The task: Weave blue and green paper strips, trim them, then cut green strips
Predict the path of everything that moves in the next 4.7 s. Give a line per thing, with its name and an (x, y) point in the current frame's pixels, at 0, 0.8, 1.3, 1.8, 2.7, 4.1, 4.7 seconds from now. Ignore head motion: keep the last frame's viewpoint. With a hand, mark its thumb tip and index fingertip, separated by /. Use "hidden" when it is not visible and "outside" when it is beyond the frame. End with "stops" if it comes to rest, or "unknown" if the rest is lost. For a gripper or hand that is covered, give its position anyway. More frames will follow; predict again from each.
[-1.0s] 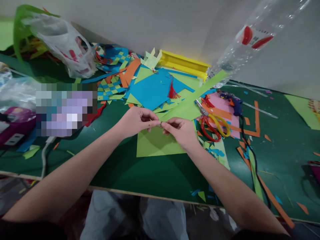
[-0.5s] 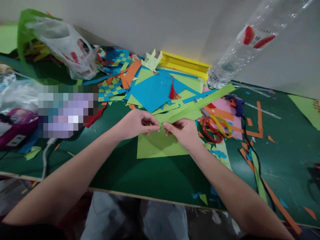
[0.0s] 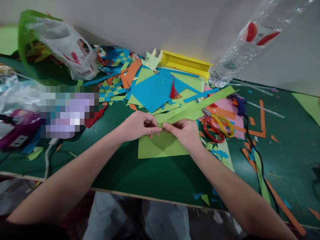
long green paper strip: (196, 107) (192, 109) (181, 111) (173, 114) (149, 132) (229, 186) (229, 186)
long green paper strip: (195, 109) (191, 111) (179, 113) (172, 116) (158, 114) stops
yellow-handled scissors: (217, 119) (217, 119) (217, 119) (217, 119) (217, 119) hidden (211, 116)
left hand: (162, 131)/(156, 133) (160, 131)/(154, 133) (151, 130)/(145, 132) (147, 123)/(139, 125) (147, 105)/(149, 103) (156, 126)/(169, 125) (155, 123)/(167, 123)
right hand: (161, 126)/(165, 128) (169, 118)/(171, 122) (184, 107)/(186, 113) (199, 101)/(200, 106) (173, 115)/(177, 116) (199, 107)/(199, 110) (210, 119)/(215, 117)

